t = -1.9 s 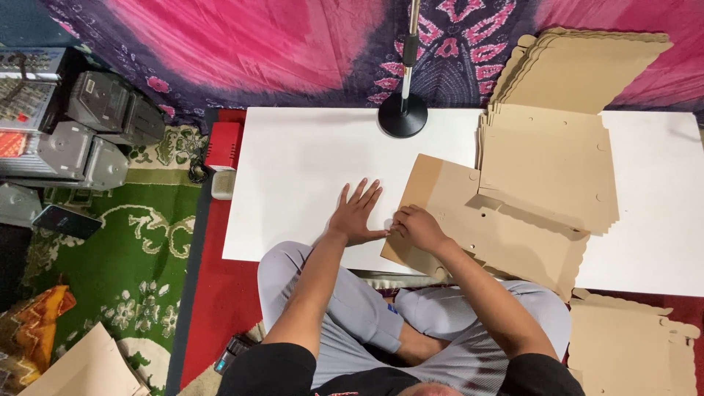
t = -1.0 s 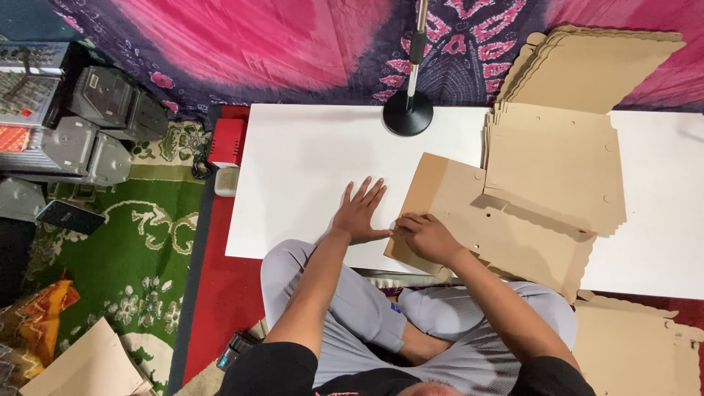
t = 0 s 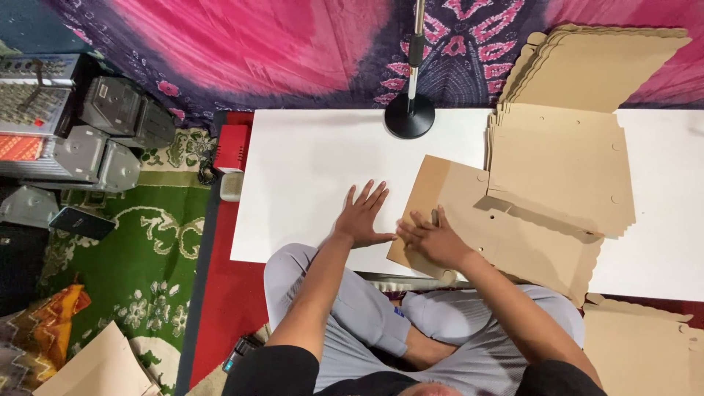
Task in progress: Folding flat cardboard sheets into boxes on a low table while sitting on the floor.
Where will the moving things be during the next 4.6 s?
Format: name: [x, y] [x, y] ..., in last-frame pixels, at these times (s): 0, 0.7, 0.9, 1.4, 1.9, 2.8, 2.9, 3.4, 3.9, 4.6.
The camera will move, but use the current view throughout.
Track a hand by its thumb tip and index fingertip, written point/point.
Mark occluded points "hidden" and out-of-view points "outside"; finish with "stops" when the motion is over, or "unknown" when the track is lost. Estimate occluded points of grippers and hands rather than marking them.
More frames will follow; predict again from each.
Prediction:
right hand: [409, 243]/[400, 228] [406, 246]/[397, 231] [411, 219]/[407, 199] [405, 238]/[398, 222] [407, 245]/[396, 228] [411, 223]/[407, 205] [415, 212]/[413, 191] [409, 225]/[404, 207] [413, 247]/[399, 229] [408, 243]/[401, 224]

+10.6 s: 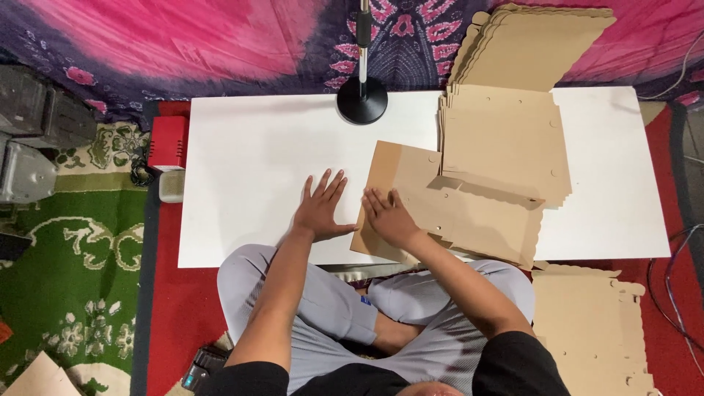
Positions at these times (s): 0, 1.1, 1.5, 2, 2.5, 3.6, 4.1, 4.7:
right hand: [376, 221]/[365, 200] [380, 200]/[370, 180] [371, 220]/[361, 204] [370, 231]/[356, 214] [373, 227]/[364, 205] [368, 190]/[375, 189] [364, 201]/[370, 200] [370, 210]/[371, 204]

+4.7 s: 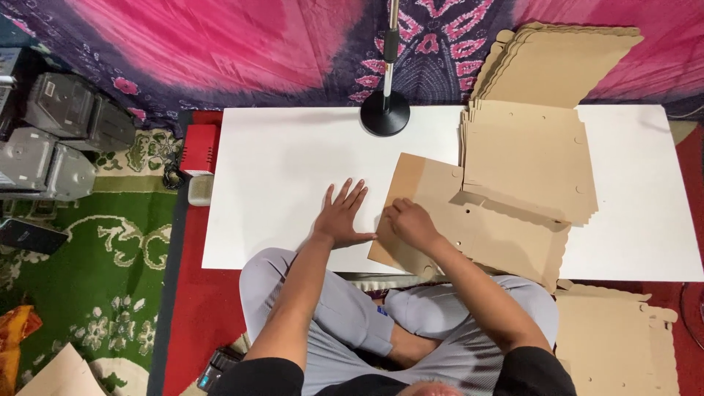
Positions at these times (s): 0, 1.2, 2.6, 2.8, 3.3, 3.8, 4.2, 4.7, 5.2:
right hand: [389, 221]/[390, 215] [389, 235]/[387, 231] [389, 243]/[378, 226] [395, 209]/[389, 189] [389, 244]/[378, 228] [391, 220]/[387, 199] [401, 224]/[386, 204] [403, 229]/[395, 210] [434, 275]/[429, 248]

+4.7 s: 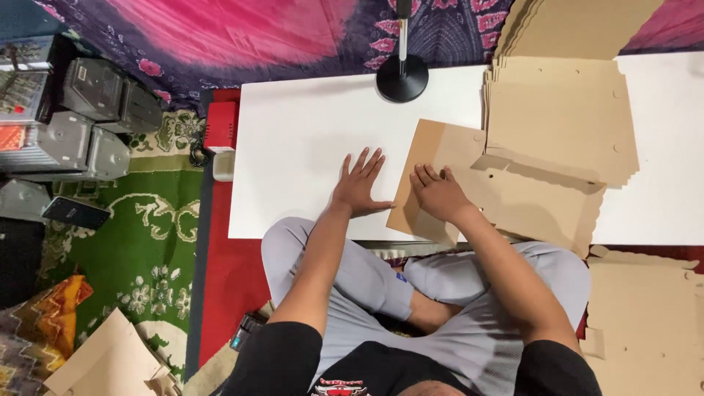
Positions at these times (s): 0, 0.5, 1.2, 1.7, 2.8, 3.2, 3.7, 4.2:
brown die-cut cardboard box sheet: [489, 191] [489, 199] [463, 195] [461, 191] [428, 186] [421, 195] [420, 189] [409, 188]
left hand: [396, 206]/[385, 160] [394, 198]/[384, 163] [384, 186]/[374, 165] [371, 170]/[376, 160] [348, 172]/[350, 150] [367, 180]/[371, 159] [380, 182]/[383, 160] [366, 173]/[369, 156]
right hand: [421, 196]/[413, 177] [452, 239]/[446, 212] [438, 246]/[429, 212] [447, 231]/[438, 199] [430, 217]/[428, 203] [423, 224]/[415, 189] [425, 233]/[416, 165] [398, 222]/[406, 168]

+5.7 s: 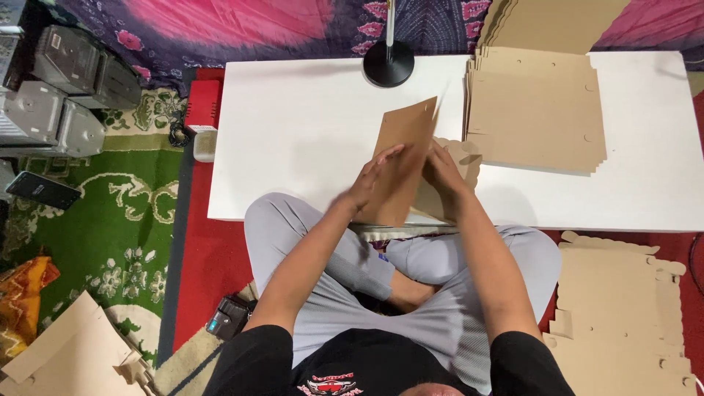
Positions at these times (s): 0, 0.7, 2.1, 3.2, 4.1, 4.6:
left hand: [383, 158]/[402, 145] [412, 188]/[406, 161] [396, 173]/[389, 150] [391, 176]/[394, 153] [391, 174]/[388, 151] [399, 176]/[388, 151]
right hand: [417, 151]/[411, 133] [451, 133]/[470, 123] [418, 158]/[423, 133] [436, 154]/[454, 116] [420, 151]/[436, 134] [403, 159]/[418, 138]

